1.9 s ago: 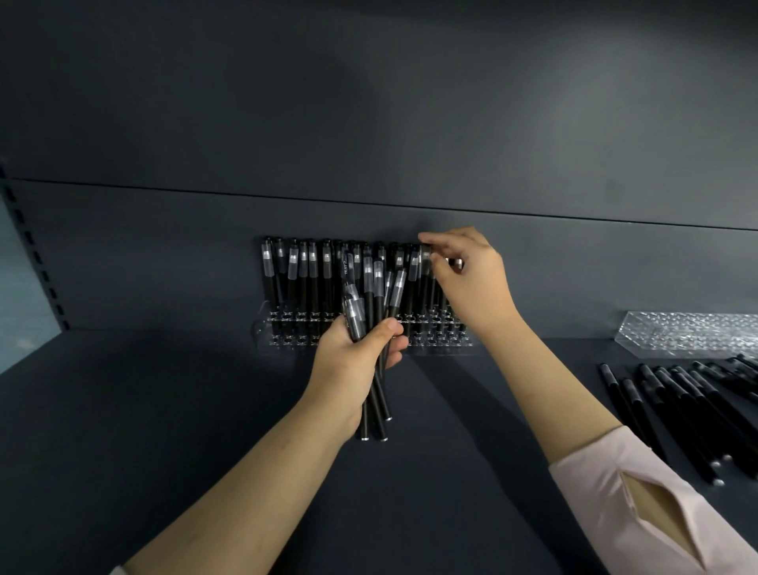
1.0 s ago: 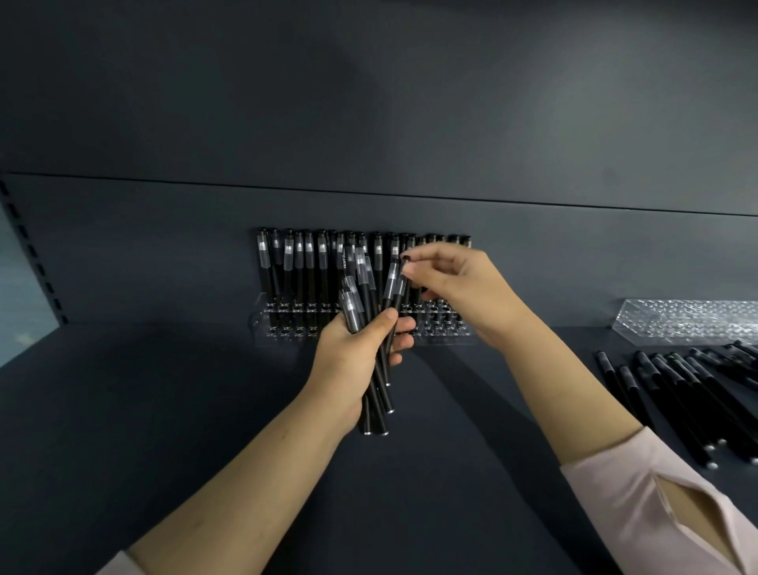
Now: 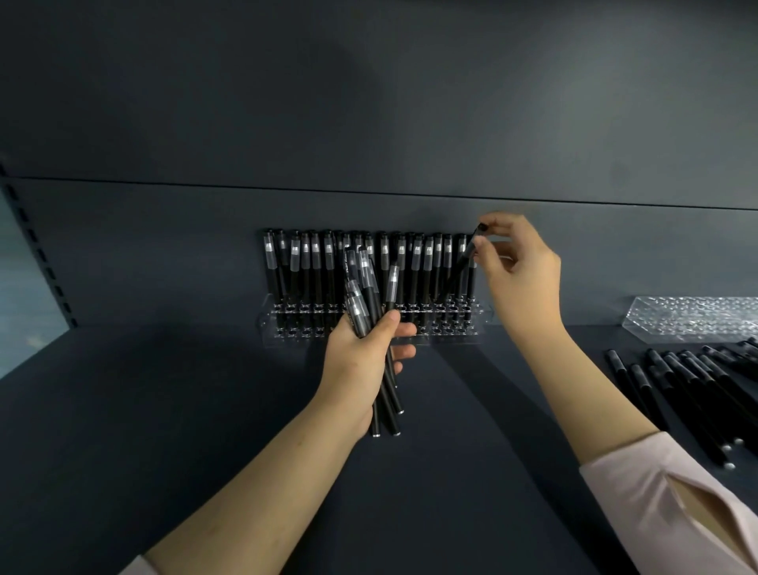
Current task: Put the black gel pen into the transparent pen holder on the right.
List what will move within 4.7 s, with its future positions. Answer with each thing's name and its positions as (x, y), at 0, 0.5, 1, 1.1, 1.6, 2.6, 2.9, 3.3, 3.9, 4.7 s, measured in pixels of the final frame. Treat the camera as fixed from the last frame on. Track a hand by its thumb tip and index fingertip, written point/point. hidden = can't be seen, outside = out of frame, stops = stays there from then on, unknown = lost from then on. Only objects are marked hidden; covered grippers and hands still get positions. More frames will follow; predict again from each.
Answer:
bunch of black gel pens: (374, 332) (372, 334) (374, 332) (375, 331) (376, 313) (382, 331) (380, 323) (381, 325) (396, 332) (394, 327)
black gel pen: hidden hidden (408, 303) (409, 302) (481, 255) (451, 280) (452, 281) hidden hidden hidden
black gel pen: hidden hidden hidden hidden hidden hidden hidden (393, 309) (454, 260) (488, 265)
left hand: (393, 310)/(393, 308) (391, 311)/(390, 309) (401, 312)/(399, 308) (400, 311)/(398, 307) (401, 303)/(405, 295) (414, 321)/(410, 337) (411, 310)/(399, 323) (412, 306)/(404, 322) (426, 312)/(421, 327) (421, 306)/(407, 336)
right hand: (482, 239)/(476, 221) (448, 276)/(445, 229) (424, 265)/(417, 257) (420, 271)/(415, 258) (508, 230)/(516, 212) (461, 262)/(450, 230) (459, 240)/(443, 225) (404, 276)/(396, 269) (486, 216)/(488, 219) (513, 229)/(520, 222)

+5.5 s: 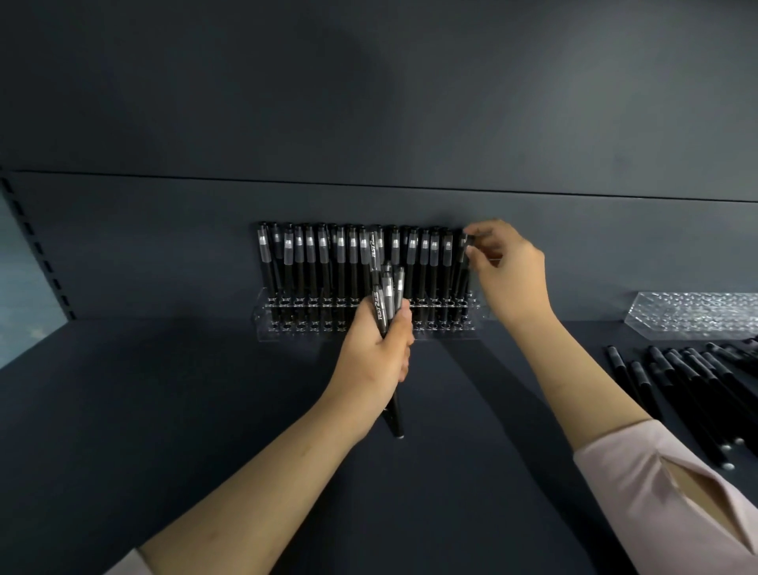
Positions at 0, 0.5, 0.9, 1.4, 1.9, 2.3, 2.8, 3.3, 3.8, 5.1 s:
bunch of black gel pens: (386, 326) (384, 332) (388, 339) (379, 339) (378, 332) (375, 329) (357, 323) (203, 324) (188, 325) (194, 333)
black gel pen: hidden hidden (411, 311) (503, 256) (489, 267) (471, 277) hidden hidden hidden hidden
black gel pen: hidden hidden hidden hidden hidden hidden (382, 295) (301, 253) (267, 272) hidden
left hand: (409, 305)/(409, 315) (411, 307)/(412, 318) (417, 315)/(419, 322) (396, 309)/(400, 323) (398, 307)/(405, 312) (394, 304)/(397, 315) (382, 297)/(394, 302) (215, 292)/(239, 301) (196, 296)/(197, 309) (203, 295)/(223, 308)
right hand: (476, 247)/(466, 228) (464, 232)/(451, 231) (421, 280)/(421, 270) (546, 212)/(550, 209) (508, 229)/(509, 230) (479, 249)/(475, 226) (393, 256)/(391, 262) (330, 214)/(324, 198) (281, 230)/(271, 217) (312, 216)/(315, 200)

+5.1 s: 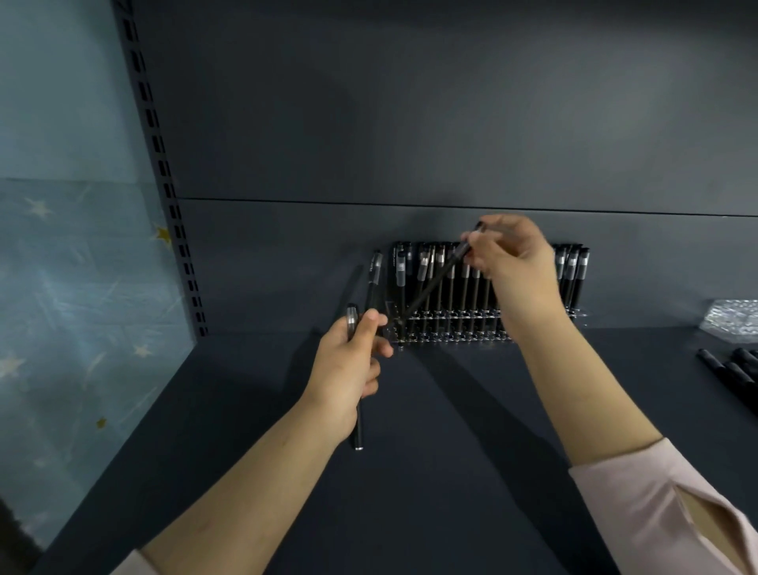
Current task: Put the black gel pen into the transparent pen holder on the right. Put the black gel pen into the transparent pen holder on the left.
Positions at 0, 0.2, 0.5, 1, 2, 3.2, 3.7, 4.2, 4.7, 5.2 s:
black gel pen: (441, 275) (454, 270) (436, 278) (430, 293) hidden hidden hidden hidden hidden hidden
black gel pen: hidden hidden hidden (383, 302) (459, 270) hidden hidden hidden hidden hidden
black gel pen: hidden hidden hidden hidden (372, 365) (424, 307) (475, 273) (442, 296) hidden hidden
left hand: (371, 309)/(383, 321) (369, 312)/(380, 327) (371, 306)/(376, 325) (376, 307)/(389, 322) (369, 324)/(379, 321) (422, 331)/(416, 316) (406, 352)/(401, 309) (405, 354)/(401, 310) (515, 342)/(508, 315) outside/(700, 376)
right hand: (475, 237)/(482, 224) (480, 240)/(484, 226) (454, 250)/(452, 234) (430, 260)/(422, 238) (475, 241)/(487, 226) (430, 269)/(432, 256) (483, 236)/(496, 234) (444, 266)/(442, 243) (561, 308)/(552, 279) outside

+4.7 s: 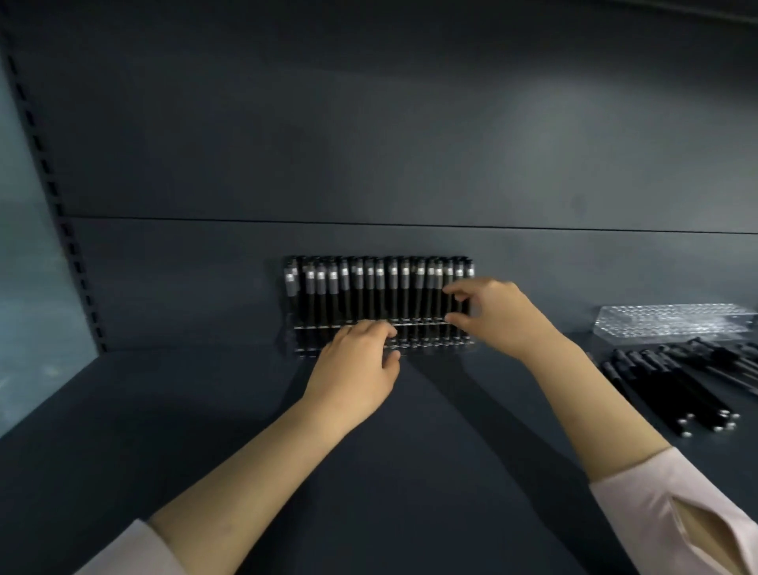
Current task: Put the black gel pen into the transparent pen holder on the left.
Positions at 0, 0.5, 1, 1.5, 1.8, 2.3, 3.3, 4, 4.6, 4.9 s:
bunch of black gel pens: hidden (631, 389) (636, 387) (627, 386) (633, 372) (609, 363) (290, 325) (291, 329) (309, 336) (307, 351)
black gel pen: hidden hidden hidden hidden hidden (614, 363) (379, 283) (356, 301) hidden hidden
black gel pen: hidden hidden hidden hidden hidden hidden hidden (322, 299) (356, 304) (391, 275)
left hand: (397, 345)/(396, 321) (638, 381)/(583, 375) (690, 381)/(595, 367) (648, 385)/(593, 372) (631, 377)/(625, 382) (622, 358)/(620, 366) (308, 306)/(319, 310) (313, 305)/(318, 308) (336, 315)/(344, 316) (327, 335)/(333, 341)
right hand: (447, 314)/(443, 288) (665, 374)/(654, 362) (668, 372)/(652, 361) (663, 355)/(650, 351) (667, 352)/(654, 350) (620, 331)/(613, 328) (383, 254)/(386, 234) (362, 276)/(357, 260) (375, 263)/(385, 248) (402, 247)/(413, 235)

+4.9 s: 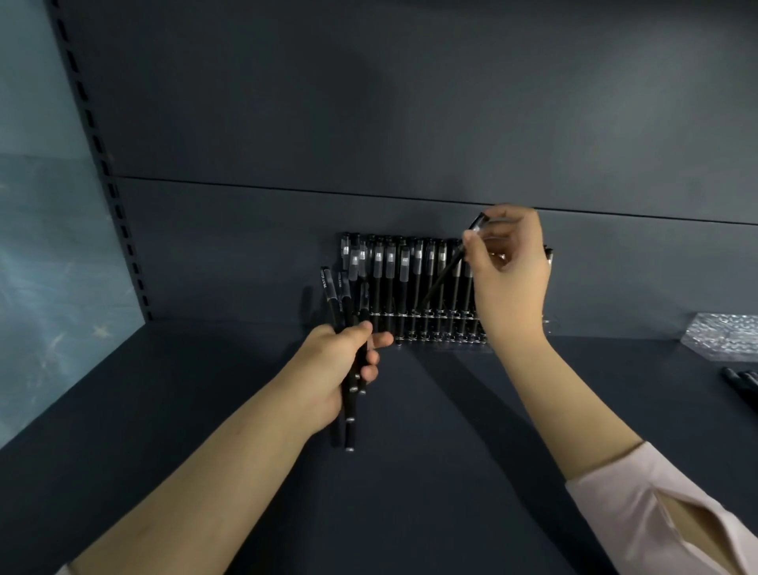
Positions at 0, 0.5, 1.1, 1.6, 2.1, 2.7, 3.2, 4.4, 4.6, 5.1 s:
bunch of black gel pens: (349, 341) (351, 329) (357, 327) (352, 334) (357, 326) (360, 322) (361, 313) (365, 311) (366, 311) (369, 332)
black gel pen: (452, 263) (423, 290) hidden hidden hidden hidden hidden hidden hidden hidden
black gel pen: hidden hidden (392, 307) (464, 262) (440, 286) (438, 292) hidden hidden hidden hidden
black gel pen: hidden hidden hidden hidden hidden (384, 317) (400, 309) (455, 290) hidden hidden
black gel pen: hidden hidden hidden hidden hidden hidden hidden (402, 293) (405, 293) (465, 271)
left hand: (372, 326)/(379, 333) (371, 305)/(375, 310) (389, 307)/(400, 311) (373, 321)/(375, 326) (375, 304)/(376, 317) (383, 302)/(387, 308) (379, 303)/(392, 307) (383, 300)/(400, 308) (387, 301)/(404, 308) (389, 313)/(403, 329)
right hand: (469, 231)/(485, 217) (432, 254)/(431, 237) (419, 263)/(413, 248) (483, 232)/(502, 210) (446, 260)/(451, 240) (441, 258)/(434, 238) (438, 255)/(441, 242) (463, 259)/(458, 232) (453, 247)/(441, 241) (495, 243)/(513, 225)

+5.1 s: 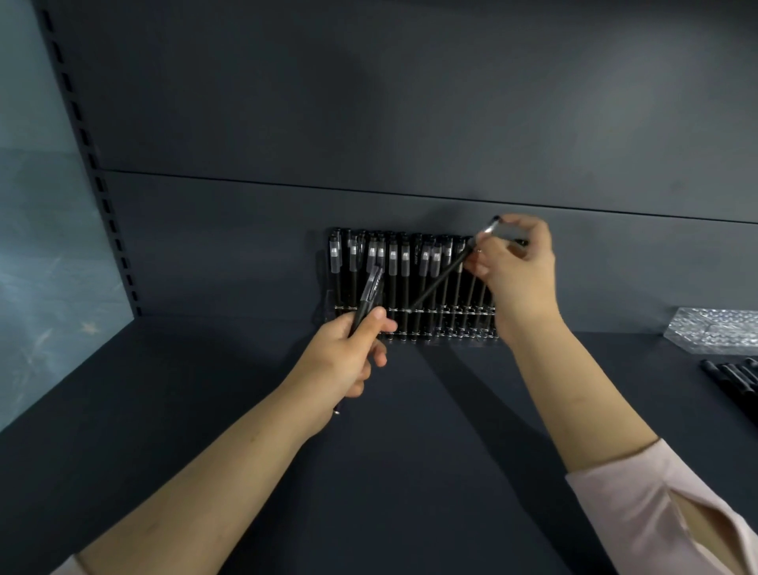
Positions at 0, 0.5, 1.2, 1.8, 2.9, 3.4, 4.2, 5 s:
bunch of black gel pens: (359, 326) (357, 319) (359, 306) hidden hidden hidden hidden hidden
black gel pen: (454, 266) (478, 263) (459, 288) hidden hidden hidden hidden hidden
black gel pen: hidden hidden hidden (419, 292) (472, 288) hidden hidden hidden
black gel pen: hidden hidden hidden (378, 314) (381, 319) (399, 317) (504, 261) (497, 290)
left hand: (379, 307)/(392, 323) (370, 303)/(381, 315) (362, 304)/(378, 309) (383, 310)/(400, 311) (383, 322)/(391, 311) (399, 324)/(398, 310) (393, 324)/(391, 302) (396, 311)/(397, 292)
right hand: (483, 238)/(500, 220) (489, 238)/(497, 215) (462, 251)/(459, 229) (449, 247)/(458, 235) (488, 255)/(471, 242) (427, 263)/(422, 254) (522, 224)/(528, 212) (500, 265)/(498, 237)

